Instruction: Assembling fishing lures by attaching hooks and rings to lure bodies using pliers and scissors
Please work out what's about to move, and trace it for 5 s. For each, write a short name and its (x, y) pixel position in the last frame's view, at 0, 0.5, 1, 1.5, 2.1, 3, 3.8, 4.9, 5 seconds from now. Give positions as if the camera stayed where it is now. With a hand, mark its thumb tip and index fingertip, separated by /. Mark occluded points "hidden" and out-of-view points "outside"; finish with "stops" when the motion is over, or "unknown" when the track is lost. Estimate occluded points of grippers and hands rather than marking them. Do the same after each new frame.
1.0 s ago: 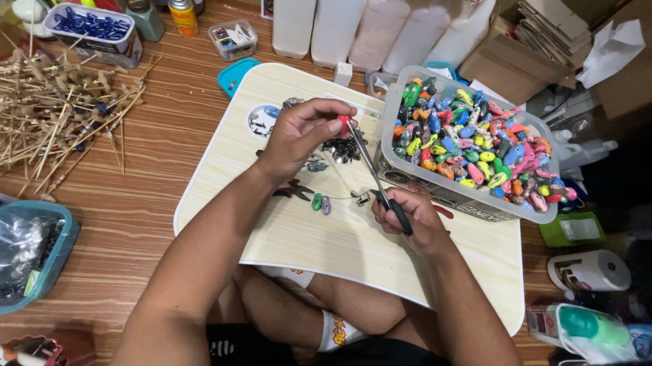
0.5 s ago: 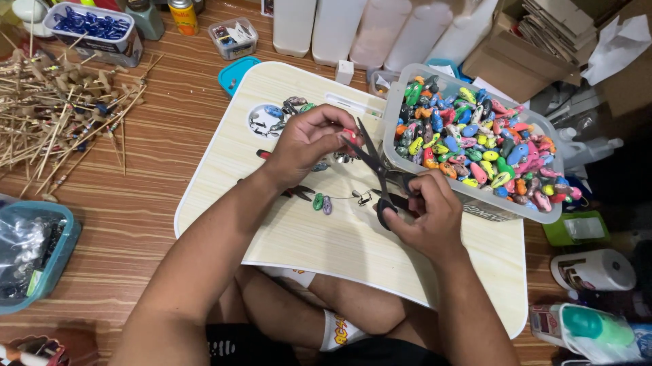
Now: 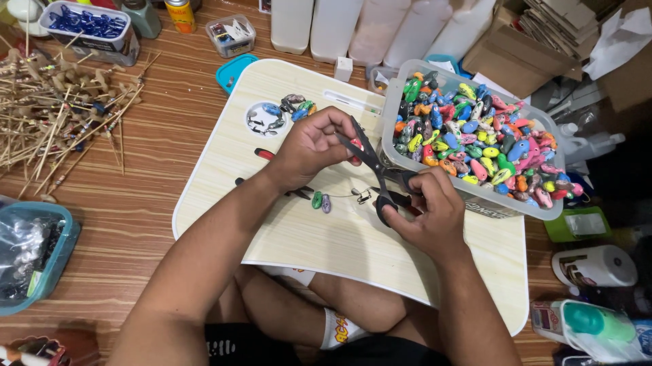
black-handled scissors: (377, 168) (377, 168) (377, 169) (376, 171) (391, 169) (391, 164) (390, 195) (370, 211) (370, 210)
red lure body: (356, 149) (357, 155) (355, 160) (355, 159) (358, 145) (350, 134) hidden (345, 148) (351, 153)
metal hook with wire: (363, 196) (363, 196) (363, 196) (363, 196) (363, 196) (363, 196) (362, 195) (373, 142) (380, 150)
left hand: (353, 149)/(353, 132) (352, 151)/(350, 137) (351, 151)/(348, 137) (353, 151)/(348, 138) (353, 140)/(357, 128) (362, 139)/(358, 124) (359, 200)/(351, 193) (364, 151)/(365, 152) (371, 160)/(368, 160)
right hand: (378, 200)/(409, 193) (383, 201)/(410, 194) (382, 200)/(408, 198) (379, 203)/(403, 202) (388, 195)/(410, 201) (391, 196)/(410, 201) (409, 225)/(429, 226) (391, 235)/(397, 226) (387, 214)/(392, 205)

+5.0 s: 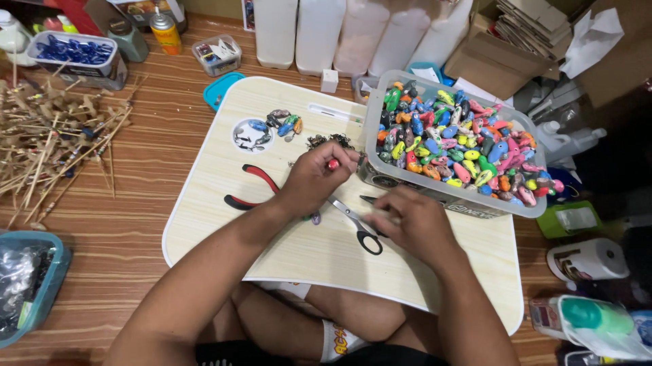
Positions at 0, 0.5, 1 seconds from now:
red lure body: (333, 164) (343, 177) (338, 170)
metal hook with wire: (361, 160) (367, 192) (370, 192)
left hand: (353, 169)/(351, 170) (368, 190)/(364, 192) (363, 189)/(365, 172)
right hand: (373, 220)/(378, 212) (370, 193)/(373, 191) (380, 195)/(379, 189)

